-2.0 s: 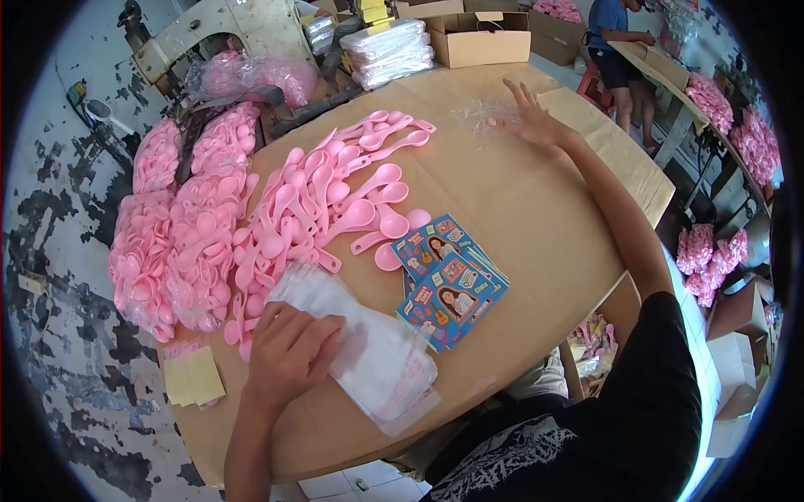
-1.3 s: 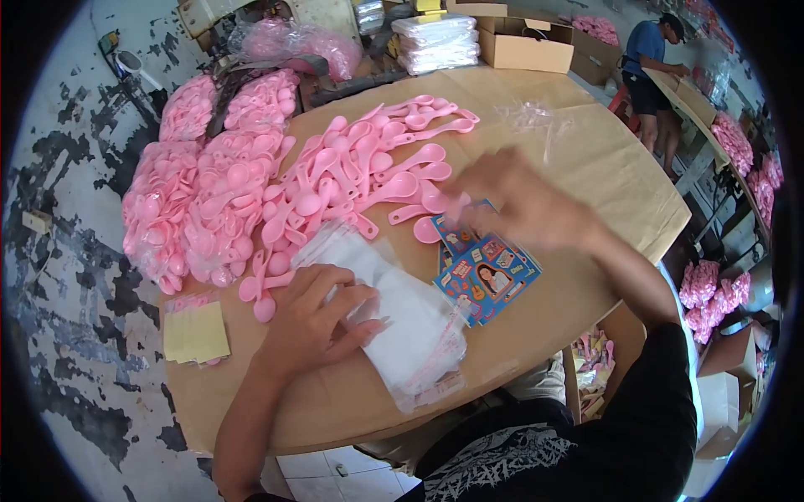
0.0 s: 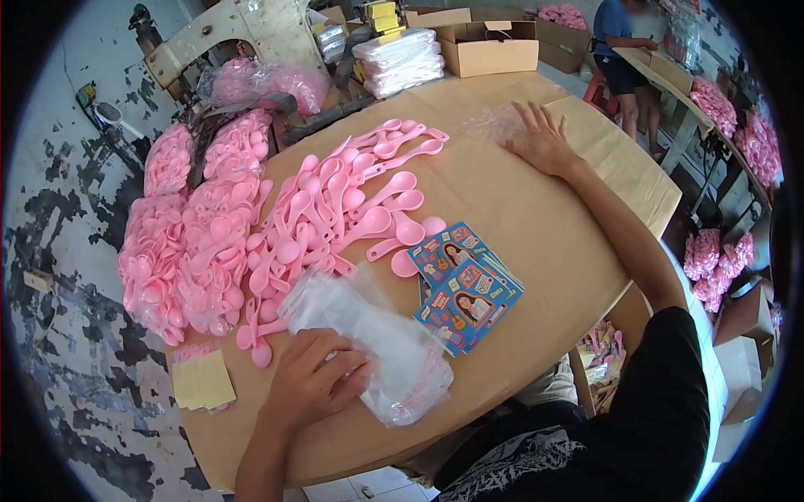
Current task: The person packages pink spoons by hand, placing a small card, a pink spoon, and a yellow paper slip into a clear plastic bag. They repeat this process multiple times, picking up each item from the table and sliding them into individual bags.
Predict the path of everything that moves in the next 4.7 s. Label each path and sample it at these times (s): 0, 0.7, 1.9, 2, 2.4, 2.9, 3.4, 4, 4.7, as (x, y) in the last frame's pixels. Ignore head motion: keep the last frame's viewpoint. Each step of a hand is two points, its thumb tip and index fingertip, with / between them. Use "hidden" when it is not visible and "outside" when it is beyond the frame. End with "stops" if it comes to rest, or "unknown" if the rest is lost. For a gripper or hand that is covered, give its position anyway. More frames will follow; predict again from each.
clear plastic bag: hidden hidden (362, 341) (363, 340) (428, 270) (330, 304) (289, 296) (296, 311) (264, 309)
blue picture card with yellow back: (467, 306) (467, 306) (467, 306) (467, 306) (467, 306) (466, 302) (422, 235) (414, 257) (373, 267)
left hand: (363, 371)/(357, 361) (363, 371)/(358, 363) (360, 370)/(351, 363) (359, 369)/(350, 362) (366, 370)/(352, 343) (338, 294)/(355, 276) (323, 287)/(321, 264) (335, 290)/(337, 266) (317, 286)/(315, 268)
right hand: (505, 149)/(518, 108) (477, 146)/(490, 101) (393, 303)/(362, 273) (394, 301)/(361, 272) (446, 215)/(406, 172) (477, 298)/(458, 273) (434, 247)/(423, 242) (424, 272)/(414, 265) (512, 187)/(506, 180)

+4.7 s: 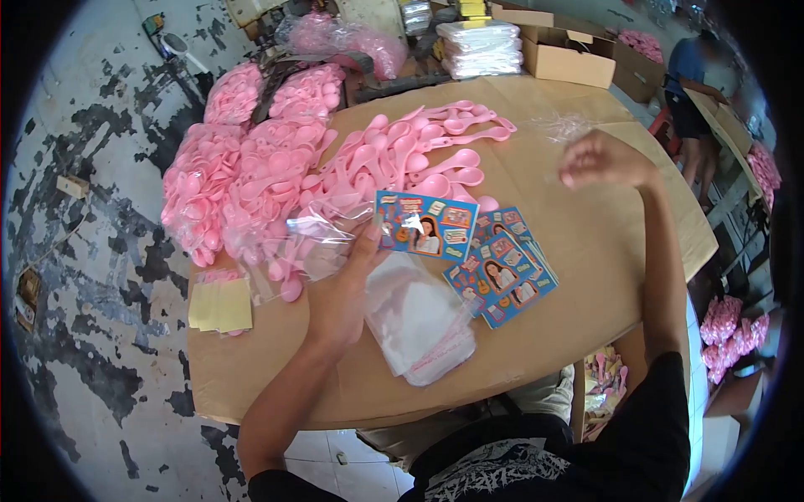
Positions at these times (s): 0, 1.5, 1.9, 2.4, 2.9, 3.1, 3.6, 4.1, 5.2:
clear plastic bag: (314, 238) (434, 270) (379, 279) (199, 237) (222, 234) (235, 227) (308, 236) (421, 229) (454, 305)
blue picture card with yellow back: (426, 226) (418, 254) (404, 269) (188, 239) (200, 240) (217, 234) (298, 239) hidden (469, 329)
pink plastic spoon: (294, 267) (294, 267) (294, 267) (310, 263) (339, 182) (373, 144) (353, 221) (443, 210) (456, 279)
left hand: (373, 227)/(372, 212) (442, 270)/(439, 247) (389, 257)/(415, 215) (217, 222)/(206, 184) (222, 224)/(214, 184) (230, 210)/(229, 179) (299, 226)/(331, 189) (439, 284)/(399, 192) (418, 255)/(441, 231)
right hand: (568, 187)/(563, 179) (459, 262)/(440, 239) (431, 282)/(407, 249) (313, 259)/(309, 250) (311, 211)/(295, 197) (391, 165)/(371, 153) (357, 214)/(355, 205) (421, 161)/(434, 158) (430, 236)/(413, 220)

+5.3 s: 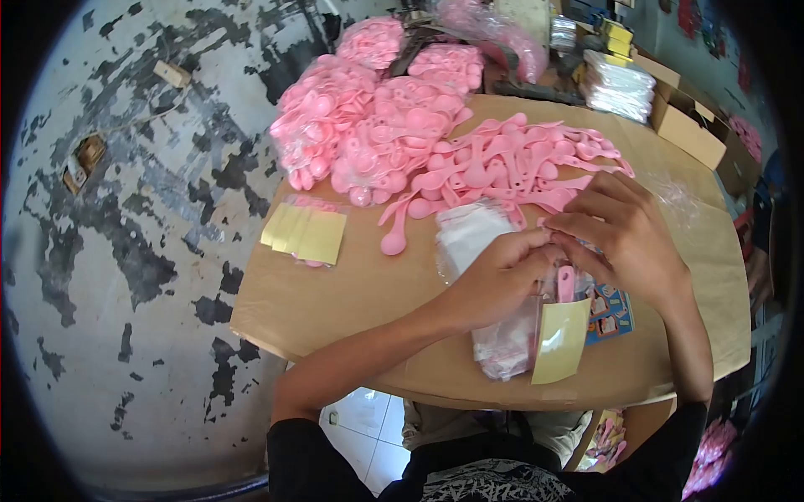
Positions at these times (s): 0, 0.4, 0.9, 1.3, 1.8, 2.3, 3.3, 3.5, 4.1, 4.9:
clear plastic bag: (562, 314) (559, 316) (562, 287) (566, 276) (568, 280) (574, 285) (552, 269) (381, 213) (333, 234) (335, 235)
blue picture card with yellow back: (560, 341) (556, 345) (565, 311) (567, 299) (565, 306) (574, 300) (550, 280) (380, 220) (336, 238) (335, 239)
pink plastic spoon: (565, 291) (564, 295) (561, 263) (563, 253) (571, 253) (577, 249) (555, 223) (386, 173) hidden hidden
left hand: (554, 256)/(572, 253) (554, 257)/(572, 253) (549, 232)/(553, 225) (543, 220)/(559, 217) (548, 228)/(567, 231) (561, 237)/(572, 230) (537, 257)/(530, 211) (369, 202)/(364, 163) (341, 250)/(339, 202) (492, 373)/(520, 326)
right hand: (570, 242)/(562, 221) (573, 232)/(573, 221) (673, 184)/(674, 178) (678, 160)/(679, 143) (584, 258)/(577, 246) (596, 242)/(584, 231) (630, 260)/(599, 267) (634, 241)/(607, 236) (638, 237)/(612, 215) (541, 292)/(552, 294)

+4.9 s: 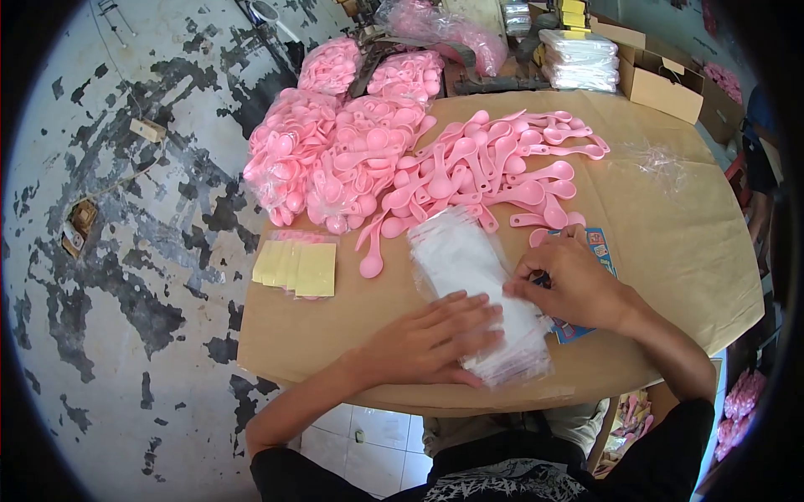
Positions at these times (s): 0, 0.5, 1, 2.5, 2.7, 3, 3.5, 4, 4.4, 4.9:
clear plastic bag: (480, 295) (547, 243) (467, 251) (440, 237) (523, 261) (543, 284) (502, 276) (468, 241) (474, 248) (465, 239)
blue picture card with yellow back: (574, 320) (574, 320) (575, 301) (539, 274) (527, 268) (526, 279) (479, 275) (431, 238) (438, 244) (429, 238)
pink plastic spoon: (544, 218) (544, 218) (544, 218) (544, 218) (544, 218) (544, 218) (544, 218) (544, 218) (554, 219) (584, 239)
left hand: (476, 381)/(495, 333) (478, 375)/(496, 313) (474, 218)/(493, 215) (504, 247)/(512, 230) (526, 268)/(532, 250) (535, 276)/(534, 213) (527, 294)/(517, 249) (466, 236)/(453, 200) (473, 243)/(462, 207) (451, 226)/(446, 196)
right hand: (514, 294)/(529, 294) (579, 210)/(566, 217) (582, 273)/(575, 243) (548, 281)/(538, 273) (548, 279)/(537, 273) (552, 283)/(545, 282) (567, 278)/(549, 281) (586, 232)/(562, 220) (580, 210)/(573, 198) (583, 259)/(579, 227)

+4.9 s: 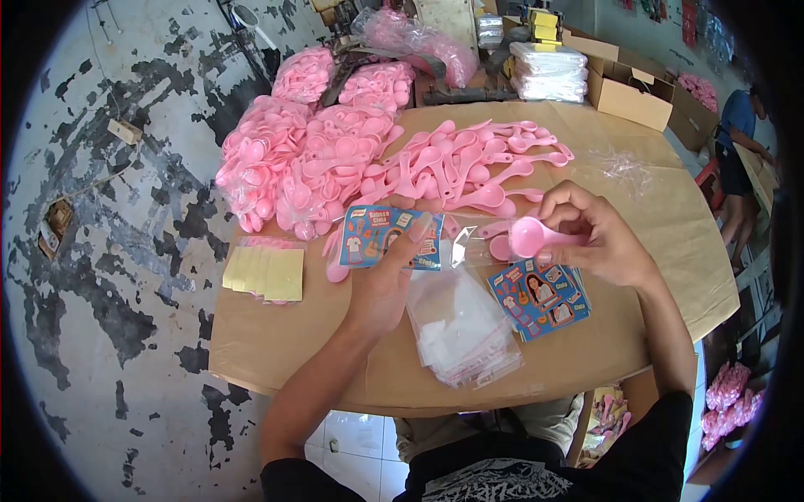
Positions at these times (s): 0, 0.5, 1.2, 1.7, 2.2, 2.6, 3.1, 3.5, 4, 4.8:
clear plastic bag: (427, 241) (451, 241) (452, 247) (556, 209) (526, 197) (505, 239) (536, 280) (538, 304) (536, 328) (541, 288)
blue picture card with yellow back: (392, 238) (419, 241) (419, 249) (518, 219) (512, 218) (505, 267) (542, 308) (536, 334) (530, 357) (541, 327)
pink plastic spoon: (543, 237) (514, 254) (522, 258) (593, 210) (532, 189) (501, 202) (534, 262) (539, 287) (542, 310) (543, 283)
left hand: (413, 227)/(409, 199) (432, 239)/(432, 202) (450, 252)/(435, 210) (379, 209)/(392, 187) (553, 287)/(512, 174) (517, 263)/(529, 241) (507, 228)/(522, 222) (521, 249)/(536, 231) (533, 281)/(542, 276) (530, 255)/(533, 245)
right hand: (542, 257)/(538, 226) (525, 284)/(512, 237) (526, 279)/(515, 240) (616, 204)/(604, 204) (582, 145)/(570, 143) (532, 180)/(519, 141) (547, 205)/(537, 194) (535, 236)/(527, 214) (550, 264)/(545, 246) (637, 175)/(624, 158)

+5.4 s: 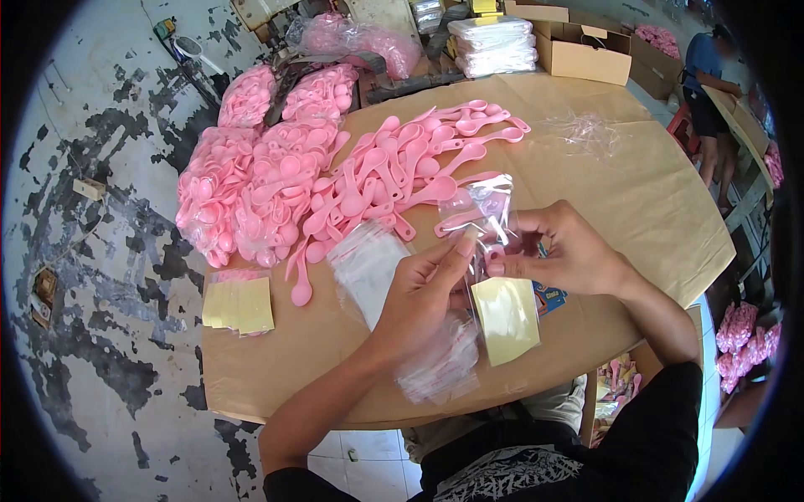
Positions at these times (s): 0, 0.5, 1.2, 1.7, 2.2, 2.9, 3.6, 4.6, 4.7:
clear plastic bag: (498, 274) (497, 271) (508, 296) (502, 295) (238, 245) (260, 303) (254, 311) (256, 300) (256, 300)
blue picture card with yellow back: (506, 319) (505, 306) (508, 309) (502, 310) (241, 254) (262, 306) (255, 314) (256, 304) (256, 304)
pink plastic spoon: (496, 266) (495, 259) (506, 254) (503, 250) (210, 183) hidden hidden hidden hidden
clear plastic bag: hidden hidden hidden hidden (403, 307) (403, 307) (403, 307) (406, 297) (403, 283)
left hand: (465, 243)/(488, 231) (463, 241)/(483, 219) (470, 262)/(490, 255) (494, 290)/(464, 276) (201, 236)/(182, 214) (265, 311)/(258, 285) (290, 327)/(272, 298) (394, 335)/(377, 312) (394, 345)/(379, 314)
right hand: (496, 269)/(485, 244) (513, 249)/(493, 235) (537, 253)/(528, 260) (546, 223)/(530, 207) (528, 216)/(516, 209) (533, 209)/(524, 194) (502, 242)/(490, 234) (428, 248)/(441, 239) (435, 235)/(445, 228)

